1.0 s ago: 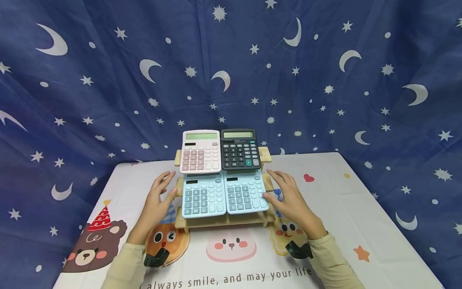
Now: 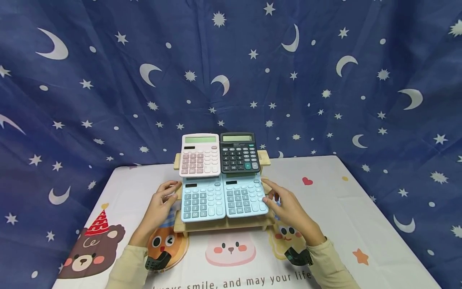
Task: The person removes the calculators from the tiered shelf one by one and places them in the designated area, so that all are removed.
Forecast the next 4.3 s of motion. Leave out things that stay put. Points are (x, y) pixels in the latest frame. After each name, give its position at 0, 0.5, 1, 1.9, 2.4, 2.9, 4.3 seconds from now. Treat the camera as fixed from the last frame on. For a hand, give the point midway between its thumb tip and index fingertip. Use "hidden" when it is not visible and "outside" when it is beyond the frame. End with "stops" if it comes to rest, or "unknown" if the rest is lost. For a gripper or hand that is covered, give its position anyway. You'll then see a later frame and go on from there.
light blue calculator: (245, 194) (245, 194) (245, 193) (246, 194) (252, 195) (261, 199) (299, 181)
right hand: (261, 189) (261, 191) (260, 189) (262, 191) (268, 194) (278, 197) (315, 182)

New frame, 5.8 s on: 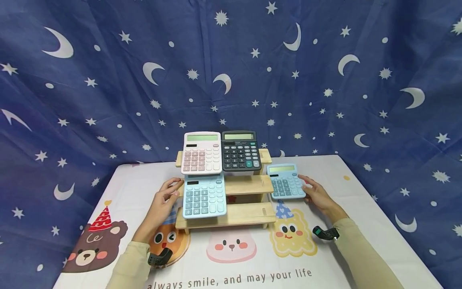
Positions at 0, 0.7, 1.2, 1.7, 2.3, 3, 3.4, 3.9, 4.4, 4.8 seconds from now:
right hand: (299, 181) (298, 180) (301, 179) (304, 179) (297, 176) (274, 183) (273, 185) (264, 186) (242, 199) (232, 194)

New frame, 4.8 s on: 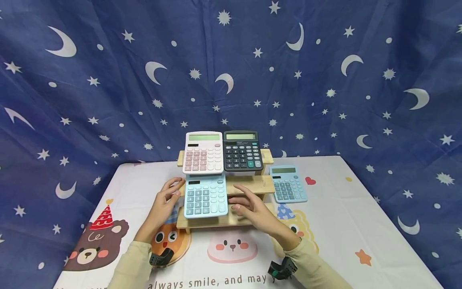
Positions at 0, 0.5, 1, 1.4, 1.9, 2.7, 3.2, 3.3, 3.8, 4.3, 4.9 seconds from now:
light blue calculator: (206, 194) (206, 194) (206, 194) (206, 194) (207, 195) (212, 199) (219, 204) (220, 206) (227, 208) (239, 213) (262, 212)
right hand: (234, 194) (224, 192) (224, 191) (224, 192) (226, 194) (231, 197) (237, 203) (238, 204) (246, 207) (259, 211) (282, 210)

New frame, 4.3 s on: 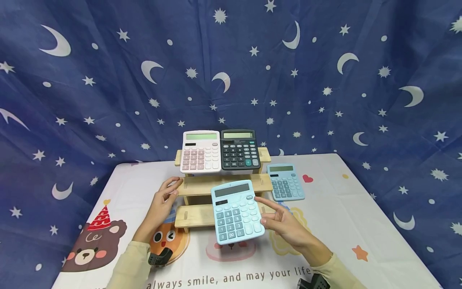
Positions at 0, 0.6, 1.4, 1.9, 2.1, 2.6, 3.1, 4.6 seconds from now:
light blue calculator: (237, 211) (260, 210) (287, 195) (299, 187) (303, 185) (309, 182) (313, 179) (317, 177)
right hand: (256, 209) (279, 208) (306, 197) (317, 189) (321, 187) (325, 184) (329, 181) (333, 178)

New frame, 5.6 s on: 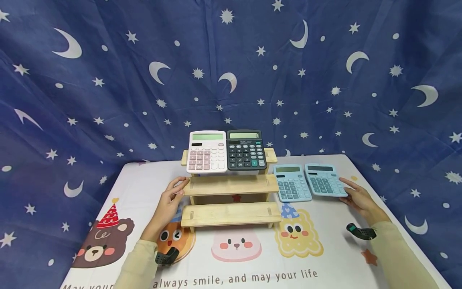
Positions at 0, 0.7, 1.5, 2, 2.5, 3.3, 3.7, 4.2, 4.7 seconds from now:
right hand: (341, 183) (342, 182) (344, 179) (346, 177) (335, 169) (313, 165) (301, 164) (290, 162) (278, 162)

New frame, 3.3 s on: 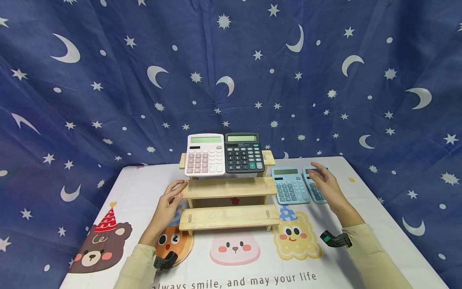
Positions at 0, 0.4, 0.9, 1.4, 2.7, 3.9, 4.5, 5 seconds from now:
right hand: (310, 167) (299, 165) (287, 164) (276, 164) (261, 161) (260, 161) (264, 162) (268, 164)

